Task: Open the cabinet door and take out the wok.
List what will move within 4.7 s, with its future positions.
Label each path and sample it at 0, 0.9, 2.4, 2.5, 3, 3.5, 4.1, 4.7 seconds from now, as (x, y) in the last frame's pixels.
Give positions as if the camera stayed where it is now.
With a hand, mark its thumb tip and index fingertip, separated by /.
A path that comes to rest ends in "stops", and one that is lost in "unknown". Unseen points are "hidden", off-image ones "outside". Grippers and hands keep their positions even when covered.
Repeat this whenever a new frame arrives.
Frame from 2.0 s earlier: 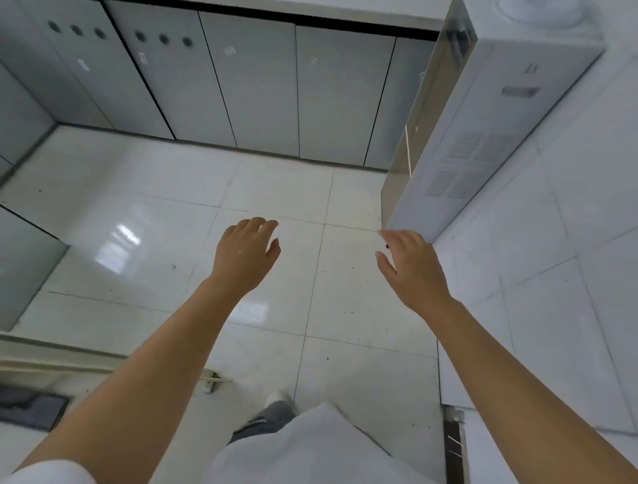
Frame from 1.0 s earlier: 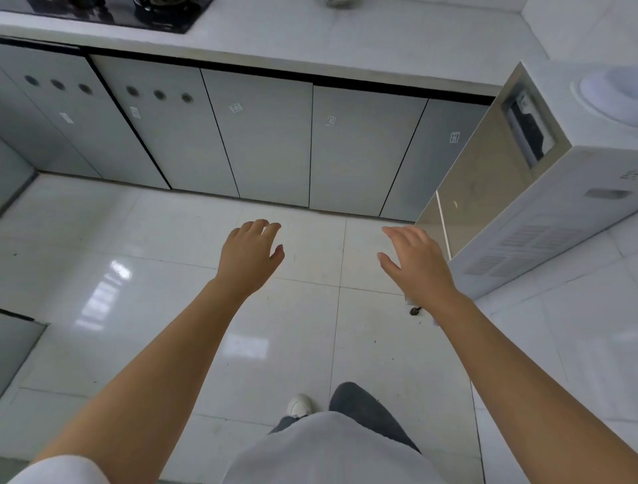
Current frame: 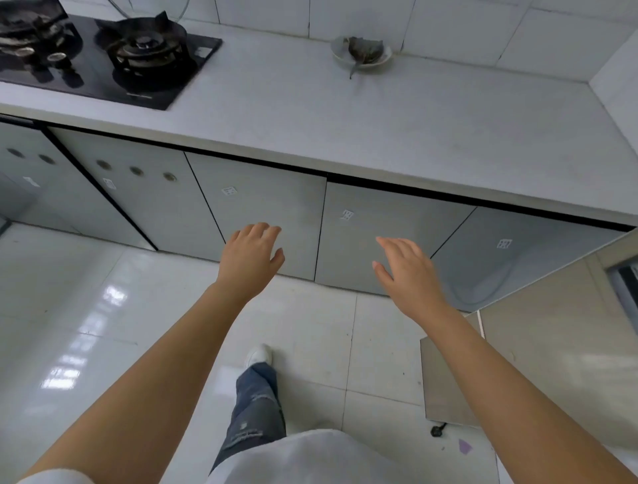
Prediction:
gray cabinet door: (379, 242) (379, 242) (379, 242) (379, 242) (379, 242) (372, 244) (365, 254) (358, 271)
left hand: (280, 246)/(276, 226) (269, 160)/(274, 148) (295, 238)/(297, 224) (297, 233)/(299, 219) (305, 222)/(310, 201) (306, 218)/(307, 199) (305, 218)/(307, 198) (310, 221)/(312, 198)
right hand: (377, 260)/(380, 237) (332, 180)/(342, 167) (335, 251)/(342, 237) (337, 245)/(344, 231) (340, 204)/(349, 184) (338, 199)/(347, 178) (330, 208)/(345, 196) (327, 228)/(350, 216)

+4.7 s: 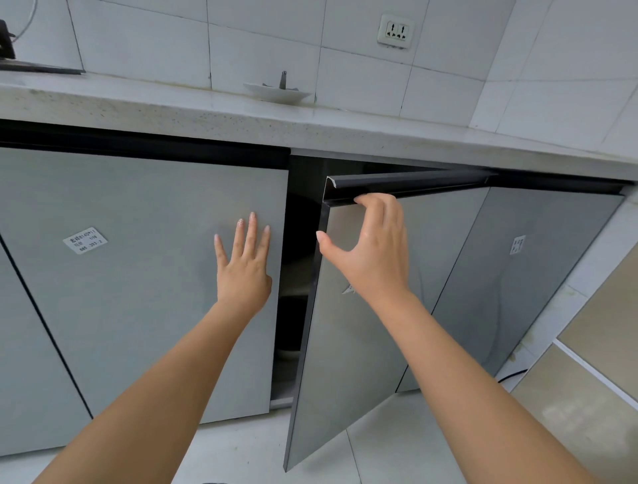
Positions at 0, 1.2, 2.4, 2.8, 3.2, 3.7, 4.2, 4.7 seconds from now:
gray cabinet door: (371, 334) (396, 356) (513, 373) (509, 372) (474, 354) stops
gray cabinet door: (155, 289) (155, 289) (155, 289) (155, 289) (155, 289) (155, 289) (161, 290) (168, 301)
left hand: (264, 268)/(264, 220) (289, 285)/(297, 247) (493, 384)/(526, 344) (475, 365)/(504, 332) (312, 286)/(325, 263) (232, 255)/(249, 211) (231, 255)/(242, 215) (242, 258)/(241, 212)
right hand: (322, 228)/(356, 203) (387, 263)/(425, 210) outside outside (451, 321)/(454, 277) (289, 274)/(295, 236) (284, 277)/(281, 242) (296, 300)/(279, 268)

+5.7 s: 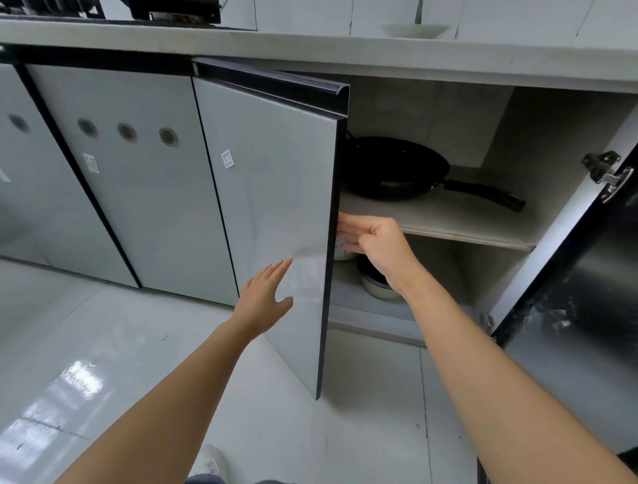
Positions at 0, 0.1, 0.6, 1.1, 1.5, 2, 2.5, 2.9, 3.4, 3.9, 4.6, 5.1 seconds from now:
gray cabinet door: (274, 225) (265, 228) (234, 235) (177, 245) (162, 232) (221, 231) stops
black wok with long handle: (392, 168) (392, 168) (392, 168) (392, 168) (392, 168) (392, 168) (392, 168) (392, 168) (392, 168) (392, 168) (382, 169) (379, 183)
left hand: (291, 293)/(288, 254) (286, 294)/(279, 255) (231, 305)/(230, 261) (134, 329)/(153, 298) (45, 353)/(77, 299) (117, 343)/(124, 331) (256, 259)/(254, 245) (320, 232)/(323, 219) (348, 200)/(345, 188) (369, 172)/(344, 172) (360, 176)/(338, 179) (349, 189)/(336, 195)
right hand: (364, 246)/(334, 214) (352, 249)/(321, 220) (289, 262)/(244, 234) (155, 264)/(93, 234) (90, 255)/(31, 222) (123, 256)/(93, 224) (319, 245)/(319, 223) (388, 238)/(393, 220) (426, 210)/(439, 194) (454, 208)/(468, 184) (467, 209)/(473, 194) (462, 219)/(474, 215)

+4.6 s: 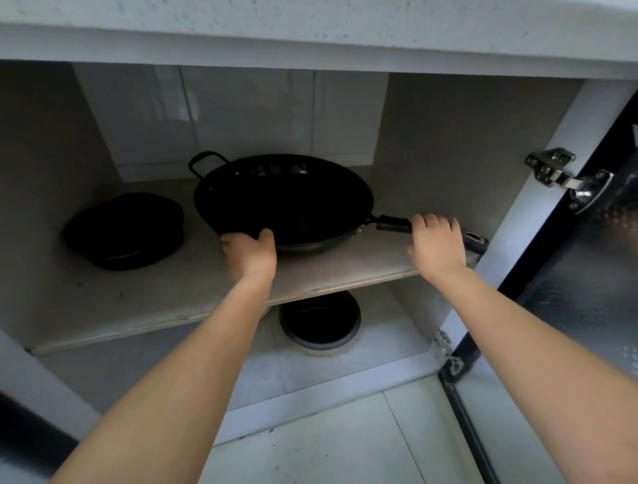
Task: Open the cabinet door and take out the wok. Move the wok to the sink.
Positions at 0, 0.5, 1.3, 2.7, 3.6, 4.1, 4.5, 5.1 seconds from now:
black wok with long handle: (284, 202) (292, 231) (296, 247) (305, 254) outside hidden hidden hidden
left hand: (261, 228)/(224, 237) (256, 265)/(233, 274) (250, 299)/(212, 294) (246, 321)/(209, 293) unknown
right hand: (419, 243)/(417, 219) (434, 269)/(443, 258) (439, 298)/(444, 286) (429, 326)/(447, 329) unknown

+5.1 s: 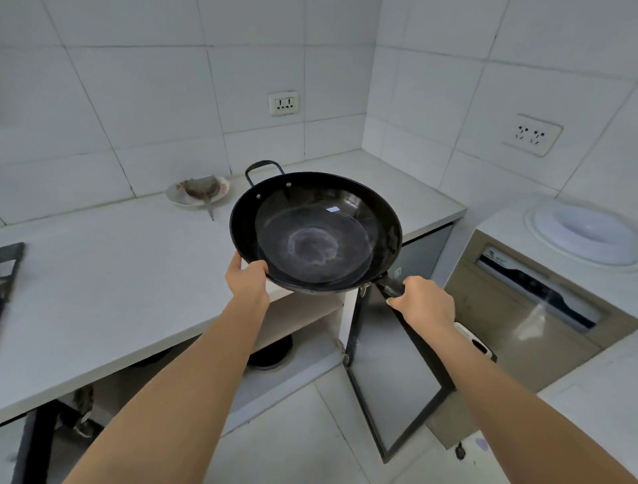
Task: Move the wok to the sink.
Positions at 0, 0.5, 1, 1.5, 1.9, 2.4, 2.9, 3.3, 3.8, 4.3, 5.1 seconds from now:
black wok with long handle: (316, 233) (334, 199) (343, 177) (346, 172) stops
left hand: (266, 275)/(241, 250) (296, 224)/(275, 209) (311, 198)/(294, 186) (317, 188)/(301, 178) (318, 189)/(303, 180) (316, 188)/(303, 179) (317, 185)/(307, 179) (324, 186)/(312, 180) (329, 188)/(319, 180) (322, 187)/(305, 184) (315, 185)/(305, 182)
right hand: (393, 296)/(406, 300) (392, 244)/(401, 246) (391, 212)/(399, 214) (386, 204)/(394, 206) (386, 204)/(395, 206) (385, 209)/(388, 209) (379, 208)/(380, 206) (377, 207)/(377, 206) (396, 191)/(396, 184) (393, 192)/(395, 189) (376, 199)/(379, 201)

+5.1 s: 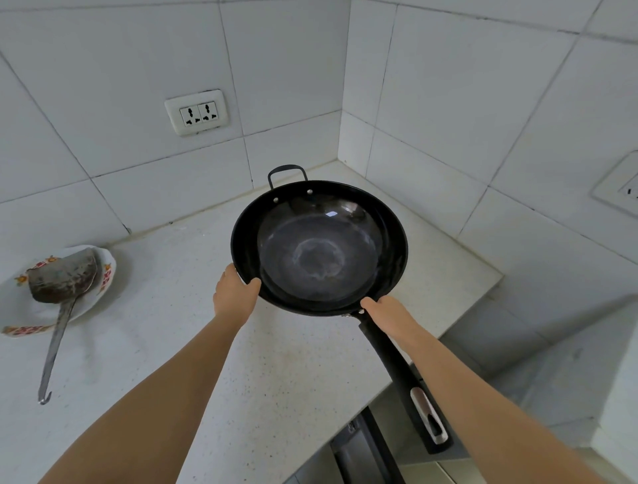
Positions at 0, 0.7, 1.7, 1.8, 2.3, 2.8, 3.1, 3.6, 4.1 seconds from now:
black wok with long handle: (319, 247) (315, 249) (318, 262) (315, 269) (266, 376) outside hidden hidden hidden
left hand: (256, 278)/(241, 265) (245, 274)/(230, 258) (237, 318)/(220, 285) (229, 336)/(214, 301) outside/(135, 458) outside unknown
right hand: (365, 303)/(372, 315) (376, 293)/(375, 302) (402, 306)/(403, 325) (405, 311)/(405, 331) (387, 399)/(391, 428) outside outside unknown

